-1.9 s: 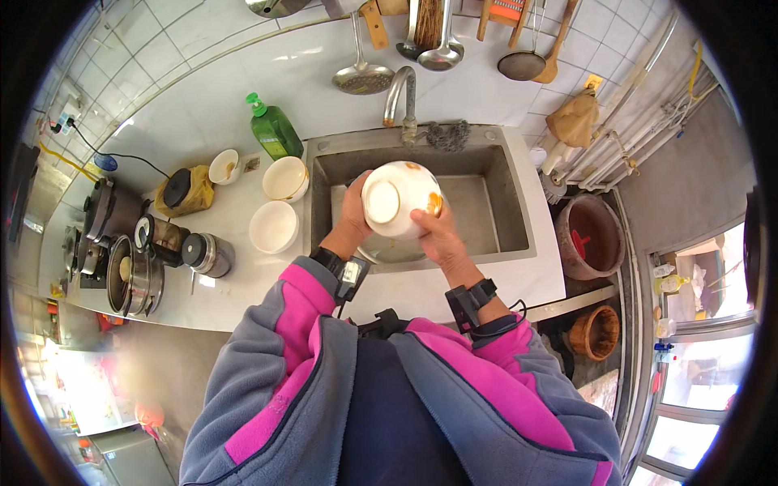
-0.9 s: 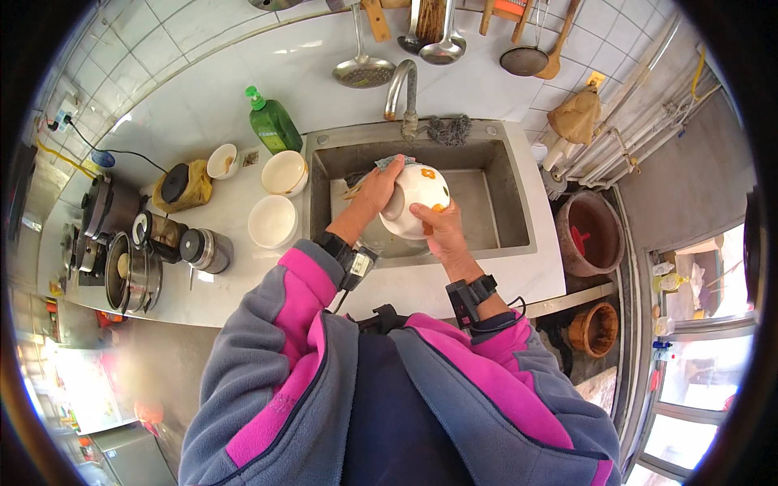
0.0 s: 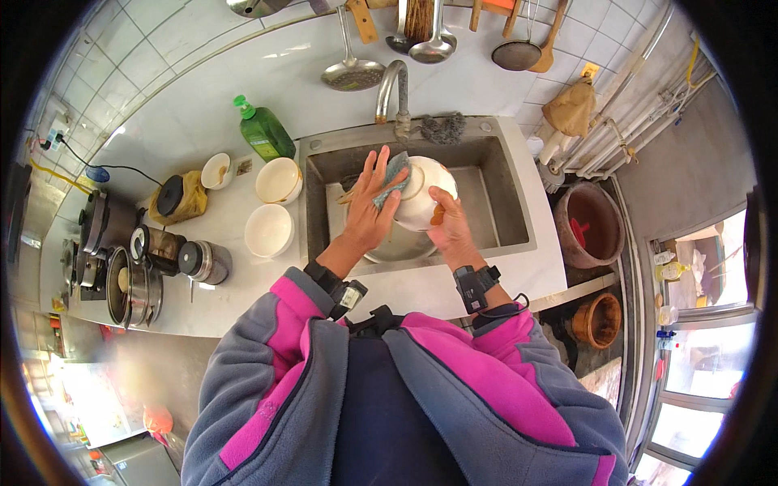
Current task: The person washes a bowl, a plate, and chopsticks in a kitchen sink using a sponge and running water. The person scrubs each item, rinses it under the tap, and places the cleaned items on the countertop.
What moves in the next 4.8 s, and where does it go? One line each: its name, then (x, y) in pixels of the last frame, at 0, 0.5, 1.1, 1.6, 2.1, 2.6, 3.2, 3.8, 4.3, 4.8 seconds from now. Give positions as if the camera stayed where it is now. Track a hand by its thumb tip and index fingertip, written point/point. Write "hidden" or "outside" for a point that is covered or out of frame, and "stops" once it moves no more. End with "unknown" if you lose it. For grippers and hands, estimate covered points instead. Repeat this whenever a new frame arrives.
white bowl with orange flowers: (423, 193) (425, 196) (426, 186) (410, 204) (413, 199) (398, 214) (403, 208) (400, 210) (399, 205) (407, 216)
blue-grey scouring sponge: (393, 177) (386, 189) (409, 196) (384, 164) (365, 178) (419, 233) (394, 229) (411, 224) (407, 202) (415, 238)
left hand: (397, 193)/(405, 172) (387, 201)/(396, 181) (425, 223)/(432, 187) (401, 164)/(401, 173) (384, 164)/(398, 171) (416, 242)/(417, 228) (414, 241)/(395, 229) (422, 243)/(419, 233) (425, 235)/(422, 210) (412, 241)/(416, 232)
right hand: (431, 190)/(428, 173) (438, 191)/(432, 175) (437, 187)/(431, 173) (423, 193)/(419, 184) (446, 186)/(428, 186) (427, 202)/(405, 212) (423, 209)/(421, 208) (426, 205)/(417, 203) (426, 202)/(419, 199) (429, 212)/(425, 207)

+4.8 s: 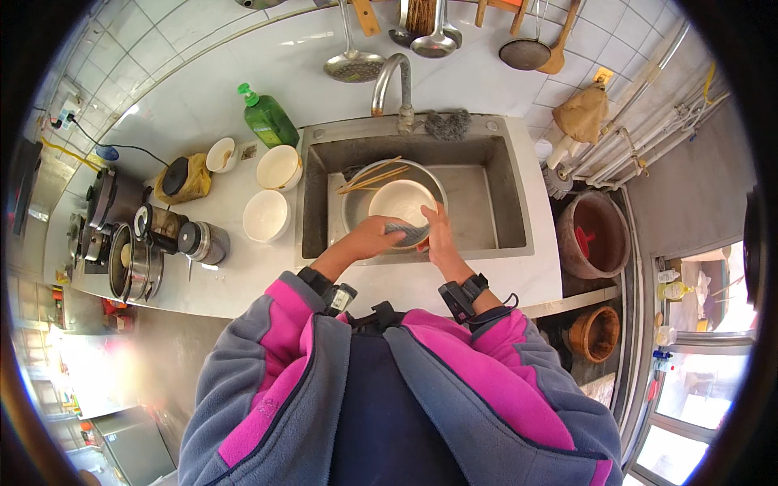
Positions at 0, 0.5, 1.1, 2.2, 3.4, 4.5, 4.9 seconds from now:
white bowl with orange flowers: (402, 210) (392, 217) (376, 222) (388, 181) (385, 168) (391, 166) (393, 170)
blue-grey scouring sponge: (407, 233) (336, 257) (332, 273) stops
left hand: (404, 236)/(410, 228) (329, 242)/(333, 238) (339, 228)/(337, 221) (425, 159)/(421, 125) (433, 156)/(419, 131) (406, 199)/(408, 196) (391, 207)/(399, 194)
right hand: (424, 208)/(423, 203) (411, 210)/(407, 208) (395, 216)/(392, 211) (395, 191)/(400, 190) (399, 181)/(406, 177) (403, 176)/(414, 164) (405, 177)/(412, 167)

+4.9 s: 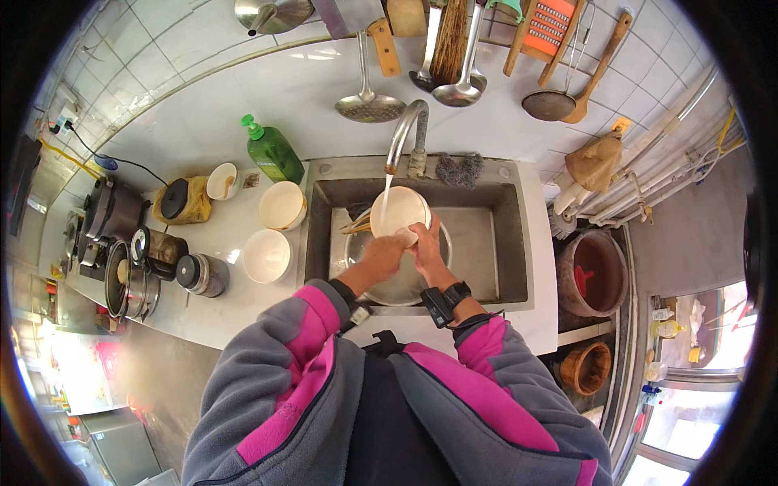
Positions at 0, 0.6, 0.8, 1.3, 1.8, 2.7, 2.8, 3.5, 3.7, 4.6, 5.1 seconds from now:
white bowl with orange flowers: (400, 215) (397, 218) (397, 219) (399, 218) (393, 229) (388, 226) (393, 225) (388, 230) (382, 231) (383, 225) (379, 218)
left hand: (396, 253)/(404, 240) (395, 256)/(399, 247) (416, 254)/(418, 247) (395, 258)/(397, 249) (377, 261)/(379, 253) (407, 259)/(406, 255) (410, 260)/(409, 256) (400, 265)/(391, 250) (402, 263)/(394, 243) (345, 204)/(367, 207) (363, 189)/(381, 195)
right hand: (413, 226)/(420, 212) (410, 229)/(418, 215) (413, 226)/(420, 214) (414, 225)/(420, 215) (410, 232)/(411, 224) (407, 231)/(408, 224) (410, 231)/(411, 224) (406, 235)/(407, 225) (402, 234)/(401, 227) (415, 214)/(397, 215) (389, 224)/(386, 212)

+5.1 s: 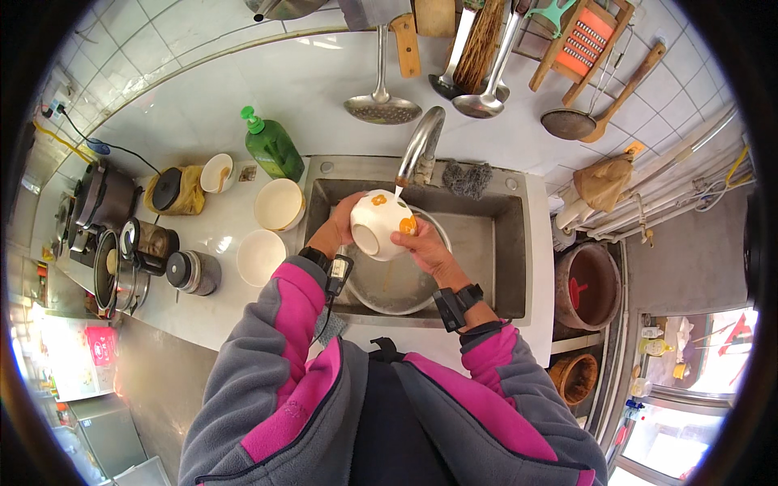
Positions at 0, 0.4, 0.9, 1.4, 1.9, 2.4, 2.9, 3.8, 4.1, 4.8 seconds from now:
white bowl with orange flowers: (382, 225) (395, 221) (393, 222) (398, 214) (391, 220) (403, 223) (397, 231) (373, 260) (320, 227) (278, 198)
left hand: (366, 192)/(385, 198) (405, 203)/(403, 187) (374, 188)/(389, 198) (360, 200)/(379, 202) (382, 199)/(385, 200) (390, 252)/(397, 243) (392, 262)/(394, 254) (347, 256)/(358, 251) (327, 240)/(329, 236) (292, 223)/(293, 220)
right hand: (393, 234)/(390, 219) (388, 233)/(393, 223) (407, 219)/(402, 210) (431, 211)/(416, 205) (415, 217)/(403, 219) (415, 227)/(424, 216) (410, 238)/(422, 227) (371, 274)/(387, 244) (340, 245)/(341, 228) (299, 213)/(295, 207)

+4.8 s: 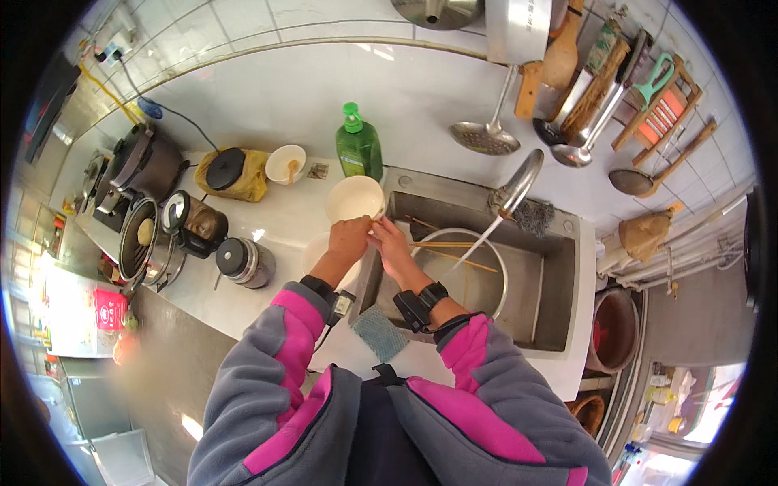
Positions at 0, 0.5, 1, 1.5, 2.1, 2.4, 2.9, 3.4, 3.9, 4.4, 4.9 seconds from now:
wooden chopstick: (422, 222) (422, 222) (422, 222) (422, 222) (422, 222) (422, 222) (422, 222) (422, 222) (430, 229) (430, 228) (462, 259)
left hand: (364, 231)/(365, 228) (399, 264)/(401, 235) (481, 277)/(491, 248) (507, 237)/(501, 220) (504, 237)/(502, 221) (467, 291)/(471, 288) (443, 290)/(441, 286) (415, 237)/(414, 233) (415, 224)/(413, 222) (409, 221)/(409, 220) (414, 252)/(419, 252)
right hand: (374, 223)/(368, 215) (392, 255)/(387, 240) (483, 268)/(487, 250) (507, 233)/(508, 226) (509, 232)/(506, 225) (468, 287)/(463, 285) (462, 295)/(462, 293) (458, 260)/(457, 248) (459, 255)/(454, 242) (454, 256)/(450, 245) (461, 290)/(461, 285)

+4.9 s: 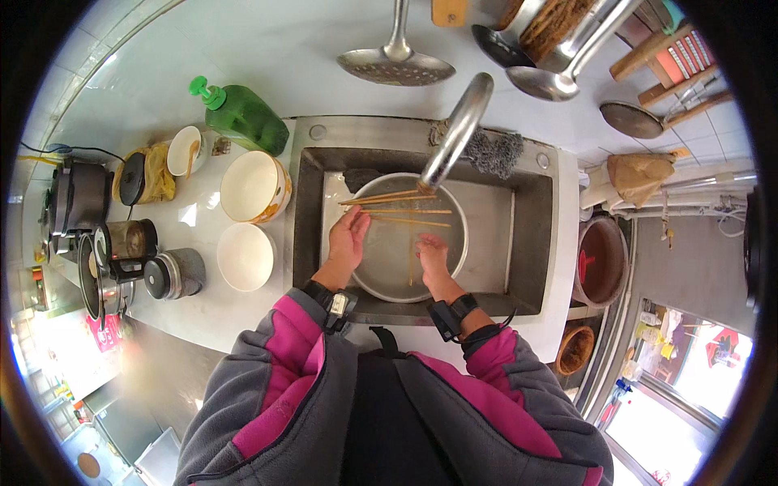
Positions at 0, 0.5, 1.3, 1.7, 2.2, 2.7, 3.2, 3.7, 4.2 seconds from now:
metal spoon: hidden hidden hidden hidden hidden hidden (390, 250) (409, 252) (358, 273)
wooden chopstick: (411, 261) (413, 251) (401, 225) (446, 239) stops
left hand: (350, 209)/(356, 206) (363, 234)/(368, 235) (360, 237)/(355, 239) (364, 244)/(362, 247) (379, 259)/(375, 255) (384, 273)/(385, 271) (379, 278)/(382, 272) (397, 298)/(402, 286) (312, 297)/(307, 278)
right hand: (414, 241)/(415, 234) (405, 266)/(403, 259) (437, 247)/(435, 236) (417, 263)/(421, 252) (420, 266)/(422, 258) (416, 266)/(422, 265) (410, 264)/(411, 261) (396, 261)/(387, 267) (364, 283)/(356, 292)

